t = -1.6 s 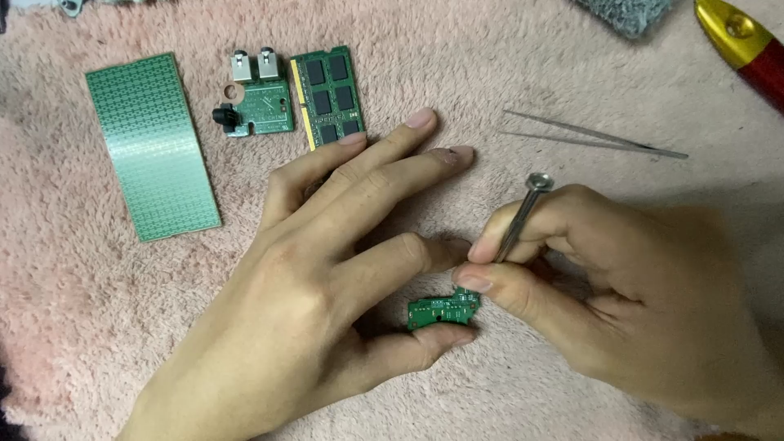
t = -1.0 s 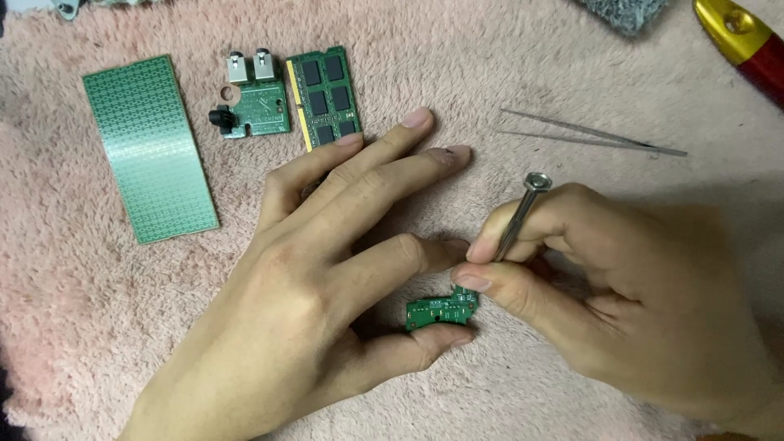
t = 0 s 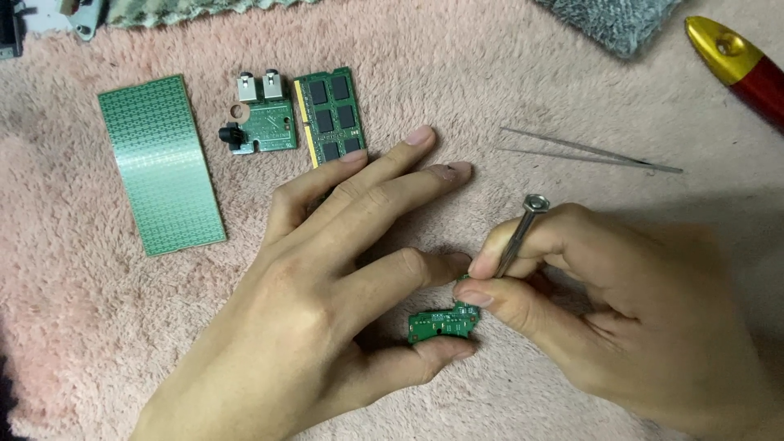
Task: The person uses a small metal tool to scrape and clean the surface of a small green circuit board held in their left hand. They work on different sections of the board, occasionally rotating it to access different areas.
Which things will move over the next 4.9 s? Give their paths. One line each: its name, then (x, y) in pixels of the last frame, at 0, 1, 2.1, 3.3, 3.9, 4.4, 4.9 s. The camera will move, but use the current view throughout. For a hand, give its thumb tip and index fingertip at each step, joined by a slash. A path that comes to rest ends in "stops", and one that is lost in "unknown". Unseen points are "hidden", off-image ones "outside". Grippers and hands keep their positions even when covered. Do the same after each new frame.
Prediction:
small metal precision screwdriver: (513, 246) (514, 244) (517, 245) (523, 243) (526, 234) (526, 242) (542, 234)
right hand: (467, 298)/(484, 282) (467, 299)/(493, 288) (469, 299)/(500, 288) (478, 296)/(492, 281) (479, 291)/(496, 270) (482, 298)/(496, 278) (479, 286)/(487, 291)

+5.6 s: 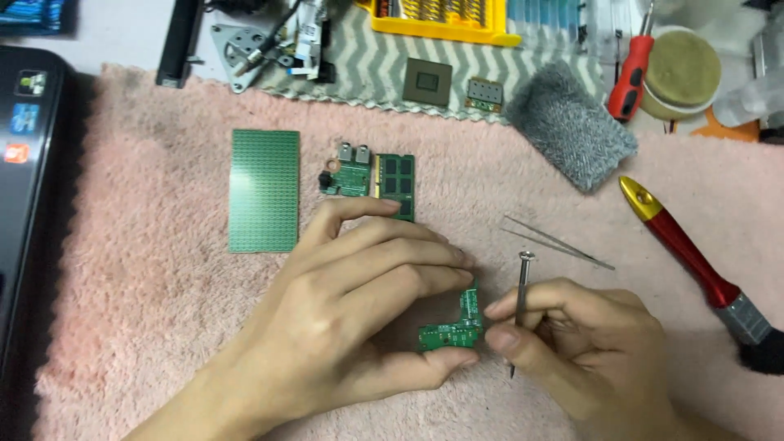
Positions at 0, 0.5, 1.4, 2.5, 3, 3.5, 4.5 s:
small L-shaped green circuit board: (457, 331) (456, 341) (456, 350) (439, 322) (440, 318) stops
small metal precision screwdriver: (519, 311) (524, 300) (535, 302) (509, 328) (511, 319) (499, 326) (496, 326)
left hand: (484, 363)/(471, 283) (481, 372)/(468, 289) (482, 380)/(462, 296) (449, 346)/(449, 299) (449, 344)/(456, 288) (455, 339)/(460, 290) (459, 336)/(456, 290)
right hand: (491, 333)/(492, 320) (498, 314)/(490, 317) (514, 307)/(495, 304) (483, 349)/(471, 338) (496, 345)/(466, 319) (488, 326)/(465, 329) (492, 342)/(465, 330)

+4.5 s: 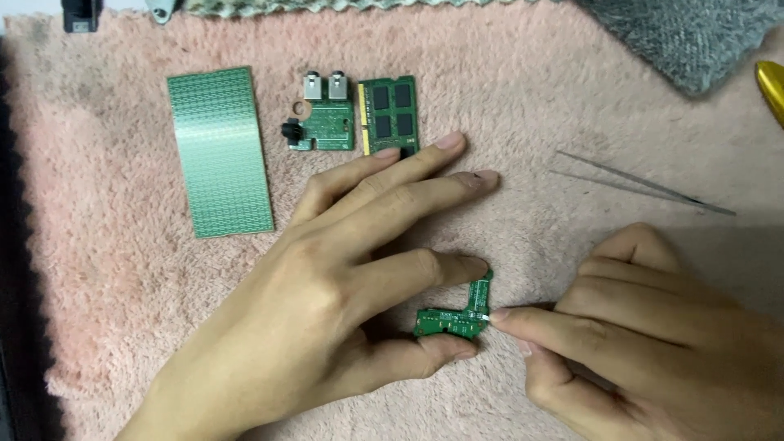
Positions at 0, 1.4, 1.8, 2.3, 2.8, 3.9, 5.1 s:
right hand: (537, 326)/(498, 315) (527, 322)/(499, 315) (521, 315)/(502, 316) (530, 318)/(502, 316) (527, 318)/(499, 318) (520, 327)/(495, 322) (518, 317)/(504, 325)

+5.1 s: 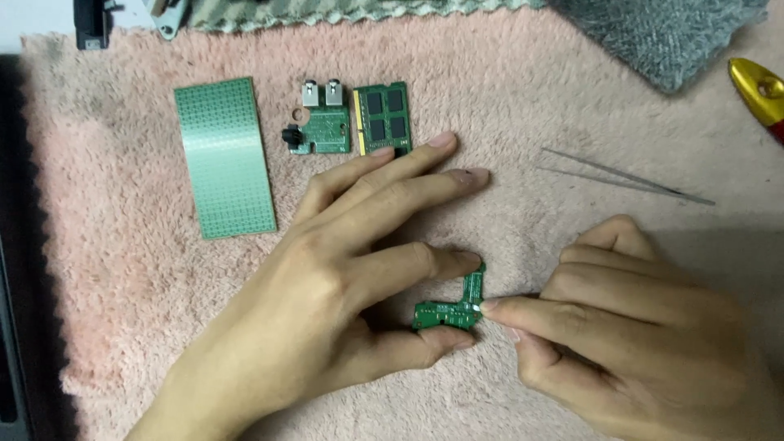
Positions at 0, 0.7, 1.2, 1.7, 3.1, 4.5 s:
small L-shaped green circuit board: (457, 312) (457, 313) (458, 341) (468, 393) (421, 413) (415, 361)
small metal precision screwdriver: (532, 296) (533, 295) (579, 325) (584, 307) (583, 337) (548, 388)
left hand: (477, 342)/(470, 273) (474, 348)/(470, 270) (469, 384)/(479, 294) (482, 437)/(480, 346) (447, 440)/(409, 366) (410, 385)/(407, 317)
right hand: (508, 306)/(495, 314) (513, 303)/(492, 310) (518, 316)/(502, 303) (528, 315)/(523, 295) (527, 361)/(546, 349) (491, 399)/(507, 400)

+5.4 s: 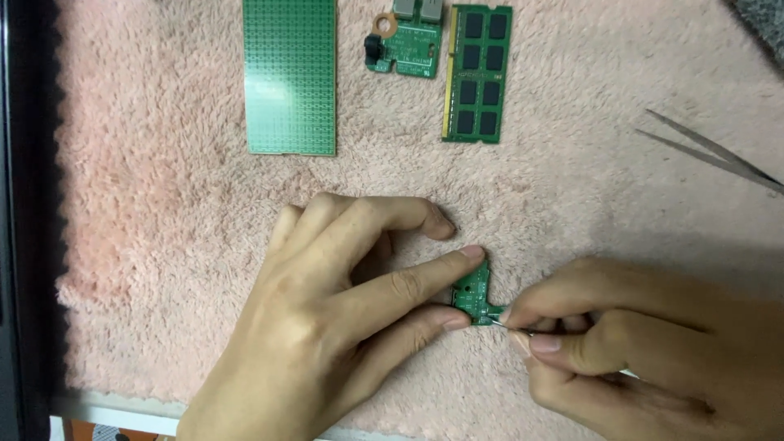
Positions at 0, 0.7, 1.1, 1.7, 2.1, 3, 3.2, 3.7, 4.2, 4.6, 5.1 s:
small metal precision screwdriver: (576, 352) (581, 354) (579, 353) (584, 354) (588, 356) (591, 357) (592, 359) (593, 352) (594, 354) (598, 356) (599, 357)
right hand: (518, 365)/(553, 366) (522, 358)/(580, 383) (524, 363)/(571, 377) (512, 351)/(576, 382) (518, 345)/(571, 379) (505, 347)/(558, 377) (505, 342)/(560, 376) (523, 350)/(535, 366) (519, 357)/(558, 372) (518, 351)/(554, 367) (527, 359)/(534, 356)

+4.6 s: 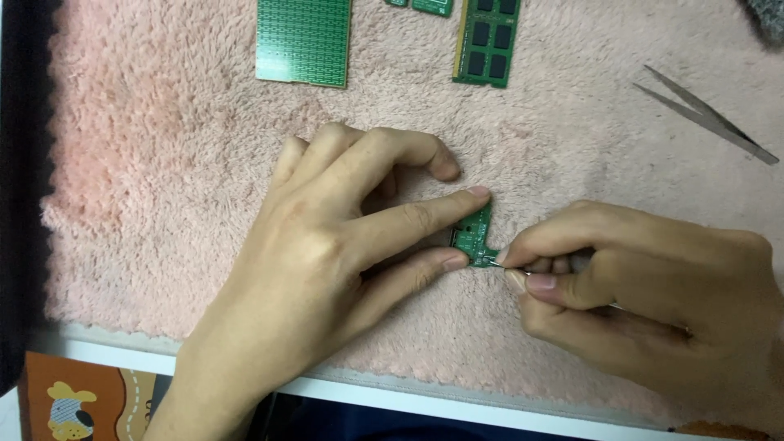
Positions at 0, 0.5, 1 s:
right hand: (511, 295)/(544, 307) (519, 303)/(526, 299) (508, 295)/(534, 302)

